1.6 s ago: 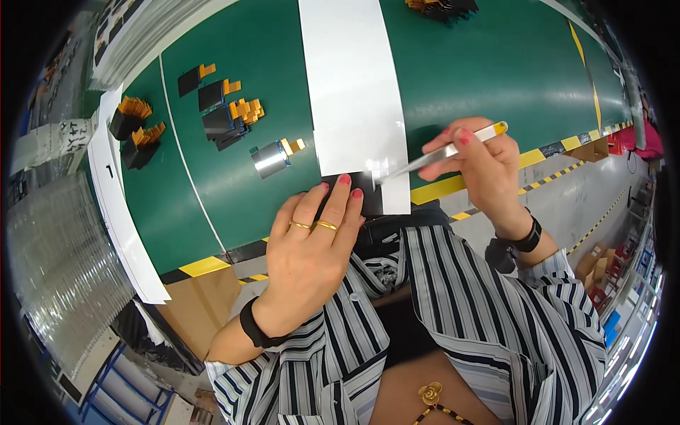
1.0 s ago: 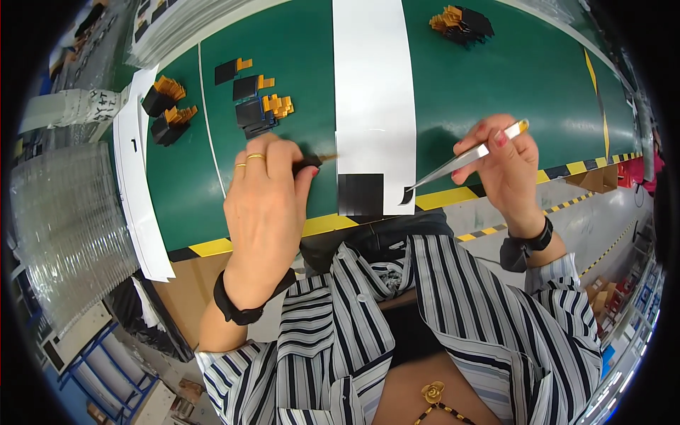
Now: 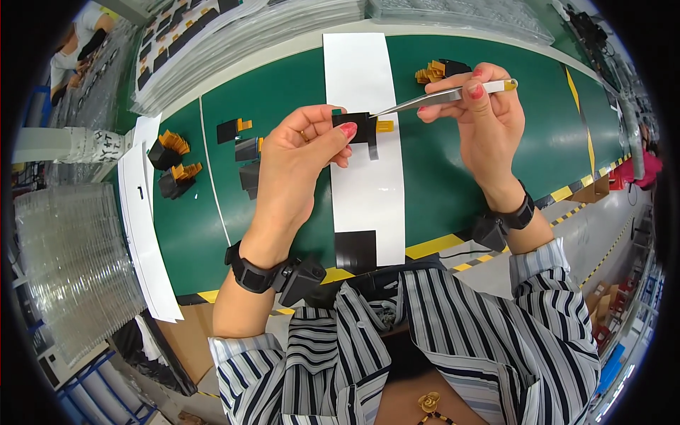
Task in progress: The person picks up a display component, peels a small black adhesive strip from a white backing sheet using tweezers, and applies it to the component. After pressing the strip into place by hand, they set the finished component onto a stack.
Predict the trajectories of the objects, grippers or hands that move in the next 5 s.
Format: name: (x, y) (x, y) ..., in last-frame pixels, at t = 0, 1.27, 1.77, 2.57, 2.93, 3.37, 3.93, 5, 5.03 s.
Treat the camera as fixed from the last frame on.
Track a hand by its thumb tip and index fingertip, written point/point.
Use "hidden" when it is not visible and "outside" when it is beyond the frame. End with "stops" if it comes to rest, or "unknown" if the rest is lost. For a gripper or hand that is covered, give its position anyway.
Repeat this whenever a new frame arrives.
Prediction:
metal tweezers: (446, 97) (444, 93) (472, 80) (443, 129) (431, 135) (458, 98) (484, 60) (452, 182) (454, 183)
black display component with orange ribbon: (354, 127) (358, 133) (366, 141) (383, 128) (376, 131) (426, 85) (443, 135) (437, 164) (439, 165)
black display component with orange ribbon: hidden hidden hidden hidden hidden hidden (454, 116) (438, 161) (441, 162)
black adhesive strip: (373, 137) (375, 137) (384, 143) (386, 117) (378, 129) (423, 79) hidden hidden hidden
left hand: (346, 129)/(342, 115) (351, 134)/(347, 120) (354, 136)/(350, 125) (357, 134)/(349, 126) (368, 144)/(364, 133) (361, 132)/(361, 115) (346, 125)/(348, 107) (363, 135)/(371, 121) (365, 135)/(373, 122)
right hand: (480, 81)/(471, 75) (476, 77)/(464, 74) (495, 82)/(481, 64) (404, 125)/(406, 119) (396, 137)/(398, 131) (450, 82)/(441, 68) (468, 77)/(470, 52) (443, 178)/(437, 160) (444, 179)/(438, 160)

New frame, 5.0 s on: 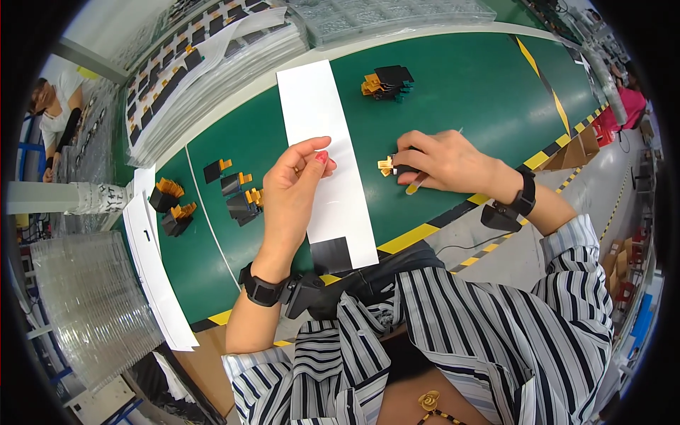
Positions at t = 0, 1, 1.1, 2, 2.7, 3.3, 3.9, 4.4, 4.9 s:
metal tweezers: (420, 180) (446, 70) (448, 60) (415, 74) (432, 185) (408, 193) (408, 192) (397, 114) (388, 95)
white backing sheet: (329, 166) (329, 166) (329, 166) (329, 166) (324, 157) (322, 171) (312, 165) stops
black display component with orange ribbon: (399, 166) (400, 61) (399, 65) (390, 76) hidden hidden hidden hidden hidden
black display component with orange ribbon: (212, 171) (212, 171) (212, 171) (212, 171) (212, 171) (212, 171) (209, 162) (283, 121) (311, 133)
black display component with orange ribbon: (402, 163) (400, 60) (398, 63) (388, 76) (390, 70) hidden hidden hidden hidden
black adhesive strip: hidden hidden hidden hidden (346, 249) (365, 234) (363, 235) (326, 173) (319, 138)
left hand: (322, 155)/(328, 141) (390, 83)/(383, 51) (399, 76)/(388, 45) (390, 90)/(389, 69) (334, 269)/(329, 244) (342, 263)/(337, 242) (204, 160)/(203, 144) (279, 125)/(277, 107) (305, 137)/(303, 119)
right hand: (411, 177)/(399, 161) (412, 78)/(408, 57) (409, 78)/(404, 56) (408, 92)/(404, 69) (443, 156)/(428, 173) (413, 172)/(401, 179) (419, 165)/(406, 168) (416, 92)/(416, 81) (405, 80)/(406, 75)

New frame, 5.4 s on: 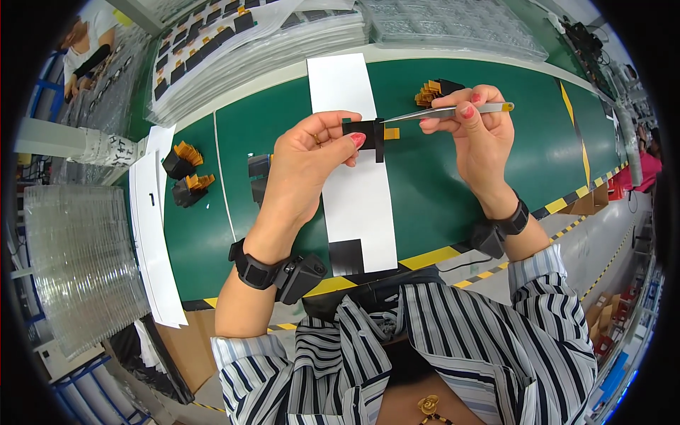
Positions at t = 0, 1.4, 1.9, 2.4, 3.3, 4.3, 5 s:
metal tweezers: (447, 112) (476, 118) (438, 122) (437, 150) (436, 149) (495, 170) (426, 220)
black display component with orange ribbon: hidden (362, 136) (384, 158) (370, 131) (385, 138) (459, 95) hidden
black adhesive strip: (379, 140) (380, 136) (399, 161) (370, 121) (384, 138) hidden hidden
right hand: (471, 103)/(470, 99) (498, 105)/(487, 88) (410, 128)/(406, 122) (405, 140)/(400, 128) (401, 144)/(402, 139) (503, 144)/(485, 145) (436, 202)/(421, 213)

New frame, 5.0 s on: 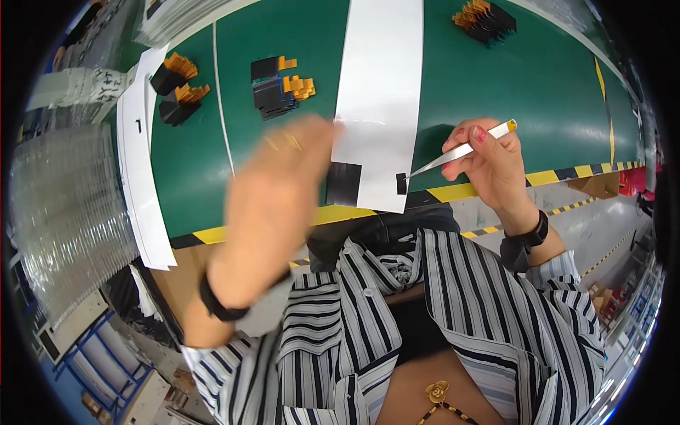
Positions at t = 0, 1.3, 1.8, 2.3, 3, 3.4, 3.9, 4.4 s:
metal tweezers: (463, 150) (508, 52) (492, 34) (490, 29) (491, 76) (484, 76) (470, 88) (475, 88)
black display component with orange ribbon: (266, 69) (357, 12) (386, 45) (388, 47) (414, 52) (416, 62) (420, 73) (473, 29)
black adhesive strip: (402, 184) (440, 56) (423, 30) (422, 30) (423, 28) (429, 39) (432, 50) (484, 10)
left hand: (308, 154)/(318, 122) (356, 12)/outside (384, 43)/(382, 27) (386, 45)/(385, 32) (406, 56)/(394, 50) (411, 66)/(398, 57) (407, 66)/(400, 57) (419, 70)/(412, 31)
right hand: (476, 130)/(458, 140) (543, 47)/(535, 35) (518, 28)/(516, 27) (515, 26)/(510, 22) (448, 58)/(444, 48) (443, 64)/(441, 62) (440, 70)/(439, 65) (488, 21)/(487, 21)

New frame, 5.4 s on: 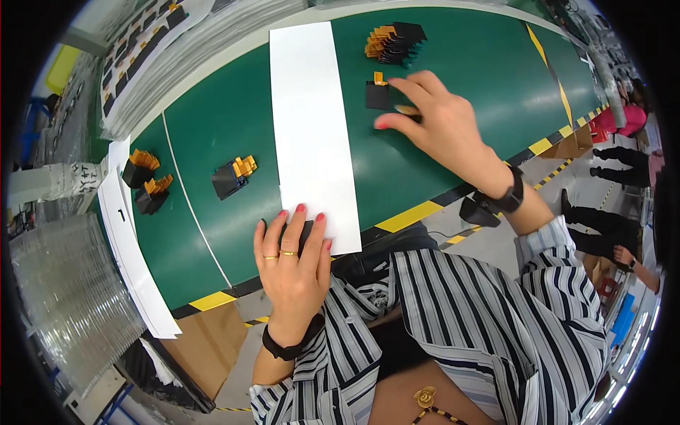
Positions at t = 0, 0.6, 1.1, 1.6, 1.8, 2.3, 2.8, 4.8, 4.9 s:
metal tweezers: (408, 110) (476, 16) (439, 86) (387, 176) (373, 177) (387, 177) (390, 176) (395, 115) (397, 113)
white backing sheet: (312, 136) (312, 136) (312, 136) (294, 145) (301, 148) stops
black display component with orange ribbon: (378, 95) (428, 22) (404, 36) hidden hidden hidden hidden hidden hidden
black display component with orange ribbon: (226, 180) (226, 180) (226, 180) (226, 180) (226, 180) (231, 177) (234, 218) (296, 106) (300, 107)
black adhesive strip: (378, 85) (415, 23) hidden hidden hidden hidden hidden hidden hidden
black adhesive strip: hidden hidden hidden (330, 233) (335, 231) (341, 228) (345, 232) (297, 92) (301, 93)
left hand: (319, 244)/(319, 221) (319, 242)/(318, 220) (323, 242)/(321, 220) (320, 249)/(314, 235) (320, 249)/(316, 236) (240, 204)/(232, 182) (231, 212)/(223, 202) (291, 115)/(282, 114) (295, 117)/(284, 117)
right hand: (394, 113)/(398, 91) (440, 21)/(438, 27) (454, 14)/(441, 18) (383, 167)/(377, 168) (372, 171)/(365, 172) (394, 157)/(380, 162) (398, 148)/(385, 143) (359, 106)/(349, 95) (352, 106)/(343, 97)

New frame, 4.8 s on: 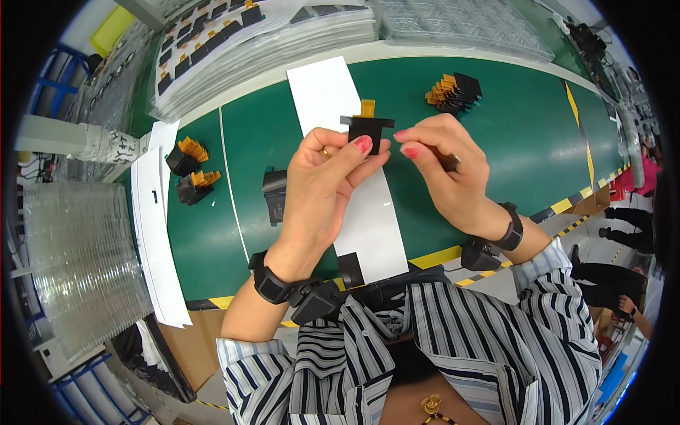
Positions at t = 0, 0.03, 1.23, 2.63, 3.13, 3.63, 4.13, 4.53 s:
metal tweezers: (450, 161) (451, 160) (506, 76) (426, 227) (441, 153) (441, 131) (438, 114) (436, 112)
black display component with orange ribbon: (365, 134) (369, 136) (477, 71) (448, 106) hidden hidden hidden hidden
black display component with orange ribbon: (274, 182) (274, 182) (274, 182) (281, 186) (286, 165) (344, 135) (352, 146) (353, 147)
black adhesive strip: (367, 121) (370, 123) (474, 63) hidden hidden hidden hidden hidden
black adhesive strip: hidden hidden hidden (368, 267) (375, 200) (371, 165) (372, 147) (372, 145)
left hand: (361, 142)/(352, 138) (365, 144)/(354, 141) (374, 151)/(362, 114) (272, 191)/(272, 166) (287, 172)/(286, 160) (338, 133)/(344, 119) (348, 142)/(353, 129) (350, 143)/(355, 130)
right hand: (422, 148)/(416, 136) (416, 146)/(410, 137) (490, 71)/(486, 74) (443, 214)/(430, 214) (472, 136)/(453, 117) (476, 121)/(465, 108) (469, 102)/(460, 96) (466, 99)/(457, 95)

